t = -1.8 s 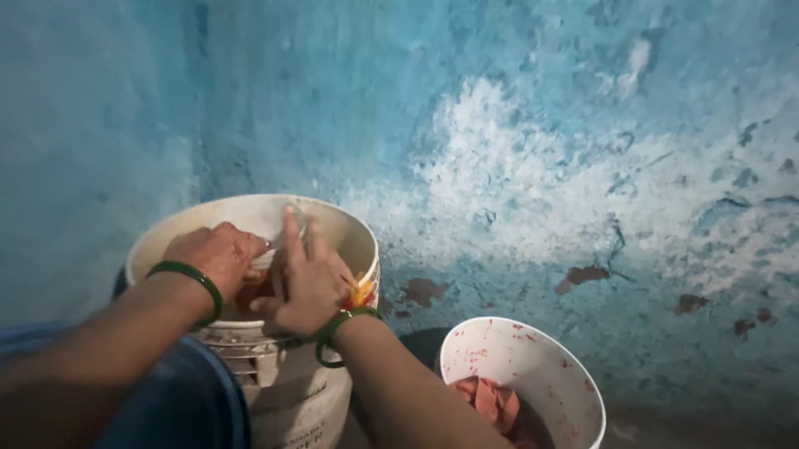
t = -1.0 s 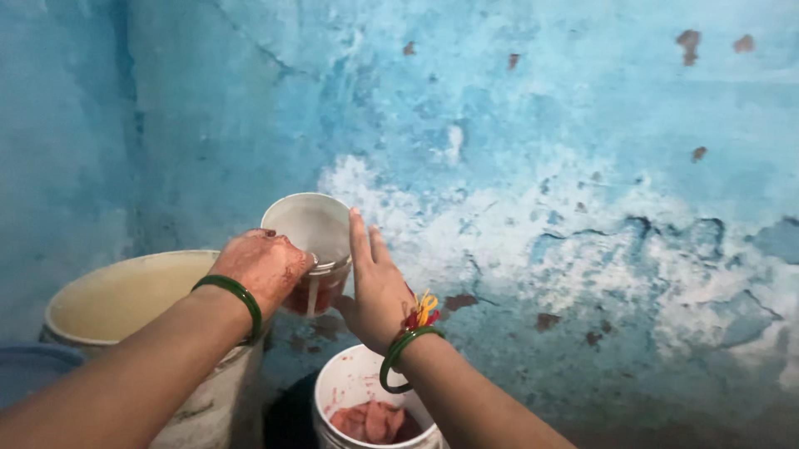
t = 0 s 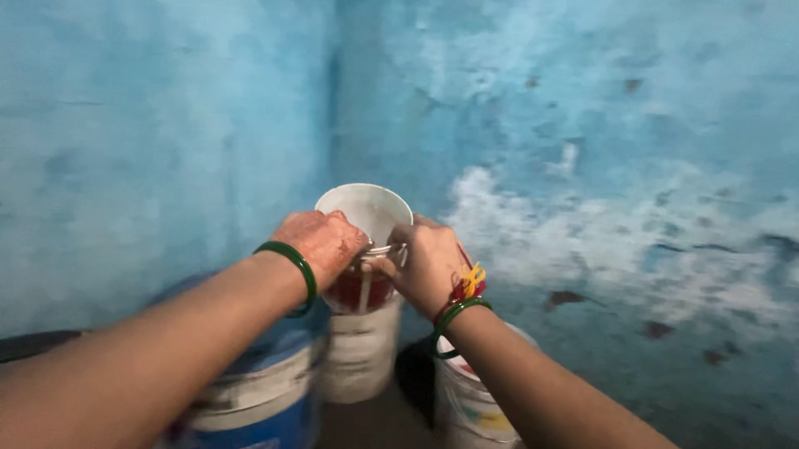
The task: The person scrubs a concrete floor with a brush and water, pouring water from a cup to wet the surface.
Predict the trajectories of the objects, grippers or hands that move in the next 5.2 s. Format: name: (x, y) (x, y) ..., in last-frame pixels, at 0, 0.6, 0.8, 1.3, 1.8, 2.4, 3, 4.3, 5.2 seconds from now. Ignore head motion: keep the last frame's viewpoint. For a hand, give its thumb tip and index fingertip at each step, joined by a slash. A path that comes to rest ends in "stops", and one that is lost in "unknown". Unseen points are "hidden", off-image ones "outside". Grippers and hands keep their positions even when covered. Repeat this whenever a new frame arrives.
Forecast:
small white pail with red and orange label: (363, 247) (121, 322) (86, 318) (22, 388) (22, 426) (16, 448) (33, 434) (586, 351) outside
left hand: (340, 256)/(352, 255) (26, 325)/(105, 294) outside/(26, 281) (15, 332)/(7, 333) (34, 346)/(25, 338) (33, 371)/(24, 374) (36, 389)/(17, 391) (557, 294)/(535, 279) outside
right hand: (369, 265)/(394, 248) (104, 345)/(147, 307) (62, 353)/(101, 322) outside/(59, 380) (15, 409)/(92, 394) outside/(62, 401) (17, 437)/(44, 416) (620, 352)/(611, 346) outside

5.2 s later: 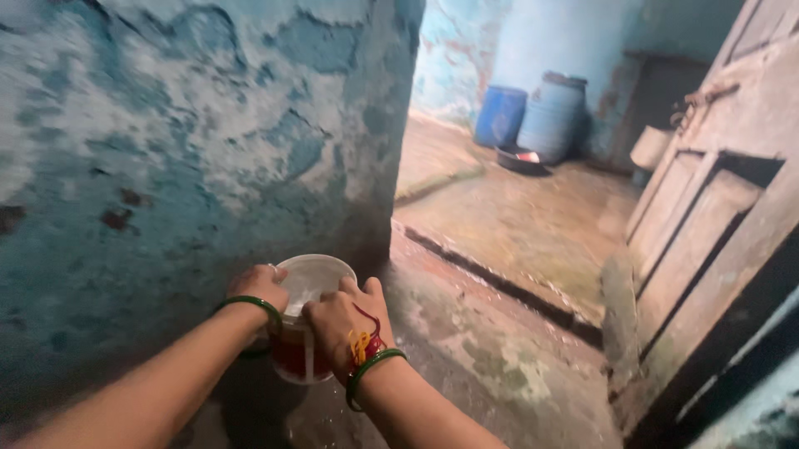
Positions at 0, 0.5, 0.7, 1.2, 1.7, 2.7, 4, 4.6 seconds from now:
small white pail with red and orange label: (310, 318) (338, 347) (345, 353) (359, 382) stops
oval beige scrub brush: hidden outside outside outside outside outside (511, 428) (532, 412)
left hand: (277, 288)/(282, 270) (312, 336)/(323, 313) (321, 341)/(329, 320) (378, 313)/(376, 303) (314, 341)/(313, 343) outside/(442, 426) outside/(454, 415) outside/(463, 408)
right hand: (321, 339)/(319, 328) (344, 366)/(349, 362) (357, 380)/(360, 374) (520, 356)/(497, 335) outside outside/(477, 435) outside/(479, 422) outside/(489, 407)

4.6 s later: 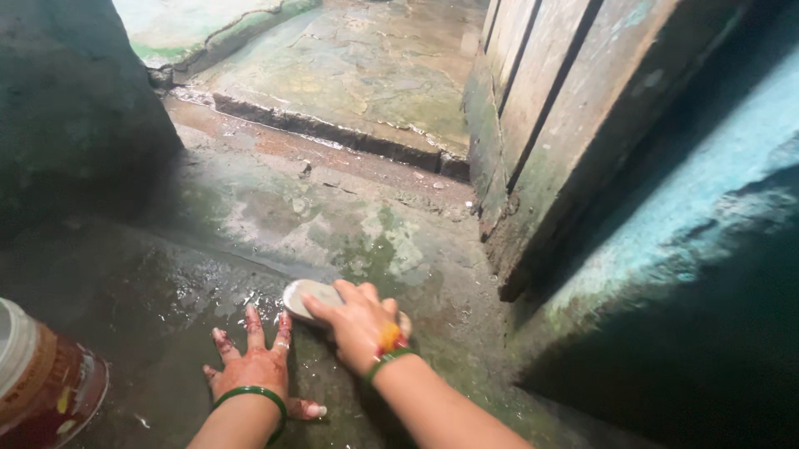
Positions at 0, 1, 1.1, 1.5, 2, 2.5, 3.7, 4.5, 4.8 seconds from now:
oval beige scrub brush: (331, 308) (384, 347) (411, 356) (308, 312) (315, 366) (306, 430) outside outside outside
left hand: (319, 422)/(285, 315) (309, 429)/(278, 320) (311, 434)/(279, 324) (308, 433)/(276, 322) outside/(264, 332) (267, 435)/(257, 337) (250, 393)/(239, 343) (328, 423)/(334, 368) outside/(338, 396)
right hand: (351, 346)/(310, 306) (401, 365)/(373, 333) (433, 382)/(401, 341) (336, 336)/(303, 309) (365, 370)/(307, 352) (343, 435)/(295, 406) outside/(284, 443) (357, 436)/(333, 410) outside/(384, 433)

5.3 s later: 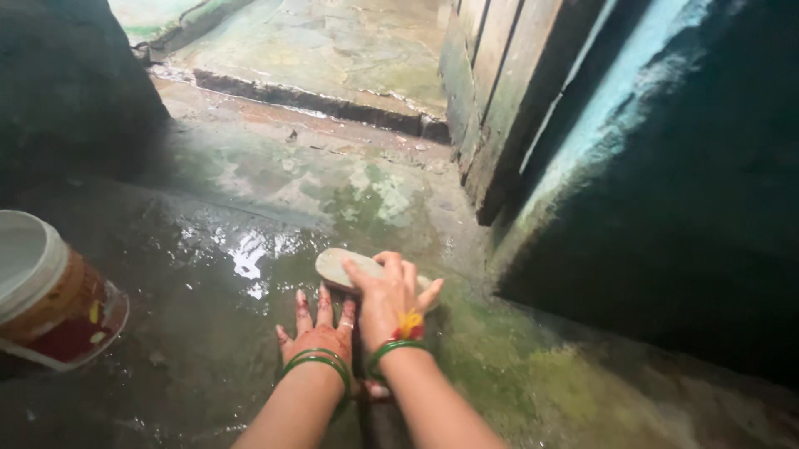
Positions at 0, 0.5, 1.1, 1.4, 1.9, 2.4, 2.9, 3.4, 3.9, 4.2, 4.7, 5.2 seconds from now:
oval beige scrub brush: (367, 276) (447, 275) (483, 310) (381, 284) (445, 305) (589, 370) (383, 300) (554, 362) (398, 326) (398, 330) (371, 349) (357, 337)
left hand: (373, 401)/(349, 297) (385, 392)/(350, 286) (375, 397)/(340, 288) (373, 401)/(341, 295) (382, 399)/(348, 292) (372, 398)/(338, 289) (376, 400)/(338, 292) (374, 404)/(333, 291) (375, 395)/(333, 292) (376, 406)/(339, 304) (360, 427)/(301, 337) (341, 427)/(290, 331)
right hand: (365, 285)/(350, 272) (439, 284)/(422, 257) (470, 325)/(457, 290) (375, 291)/(359, 276) (436, 322)/(425, 286) (573, 368)/(565, 327) (386, 314)/(363, 293) (538, 377)/(533, 345) (390, 334)/(377, 306) (388, 354)/(373, 312) (382, 370)/(345, 334) (369, 343)/(331, 326)

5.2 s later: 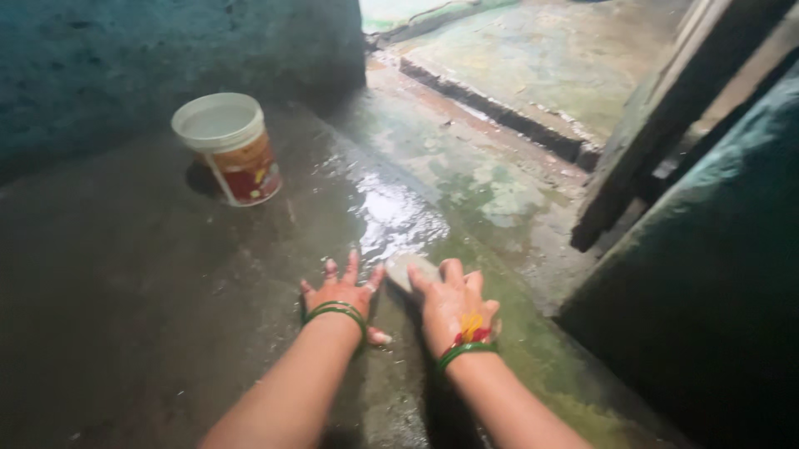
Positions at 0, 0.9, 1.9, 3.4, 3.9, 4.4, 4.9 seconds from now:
oval beige scrub brush: (427, 288) (372, 345) (364, 287) (374, 311) (364, 282) (379, 263) (368, 286)
left hand: (385, 352)/(382, 265) (356, 375)/(339, 278) (354, 363)/(337, 281) (333, 409)/(338, 301) (333, 410)/(329, 291) (336, 416)/(332, 290) (322, 420)/(321, 289)
right hand: (434, 296)/(412, 271) (373, 378)/(357, 325) (355, 299)/(355, 287) (398, 344)/(360, 304) (361, 291)/(354, 273) (377, 277)/(364, 248) (383, 320)/(357, 282)

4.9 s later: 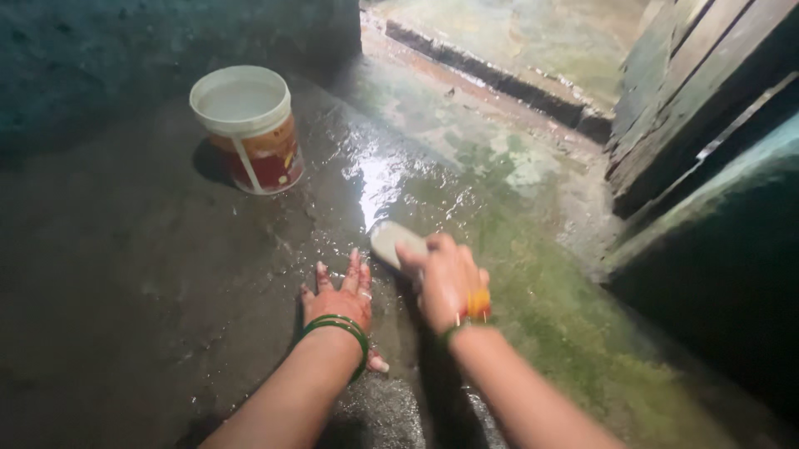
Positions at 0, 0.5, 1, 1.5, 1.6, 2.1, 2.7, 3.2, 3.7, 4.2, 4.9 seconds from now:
oval beige scrub brush: (411, 256) (408, 254) (410, 250) (410, 249) (410, 250) (406, 274) (420, 276) (381, 226) (406, 244) (421, 281) (408, 244)
left hand: (381, 376)/(362, 261) (384, 369)/(362, 260) (383, 364)/(364, 257) (383, 364)/(366, 256) (384, 363)/(365, 255) (384, 359)/(364, 254) (428, 312)/(413, 264) (380, 256)/(385, 222) (401, 273)/(408, 241) (404, 330)/(430, 284) (408, 277)/(414, 236)
right hand: (427, 286)/(400, 253) (418, 272)/(397, 242) (415, 266)/(398, 240) (419, 267)/(398, 238) (421, 271)/(398, 238) (411, 293)/(408, 250) (482, 373)/(457, 293) (481, 393)/(444, 301) (482, 403)/(467, 298) stops

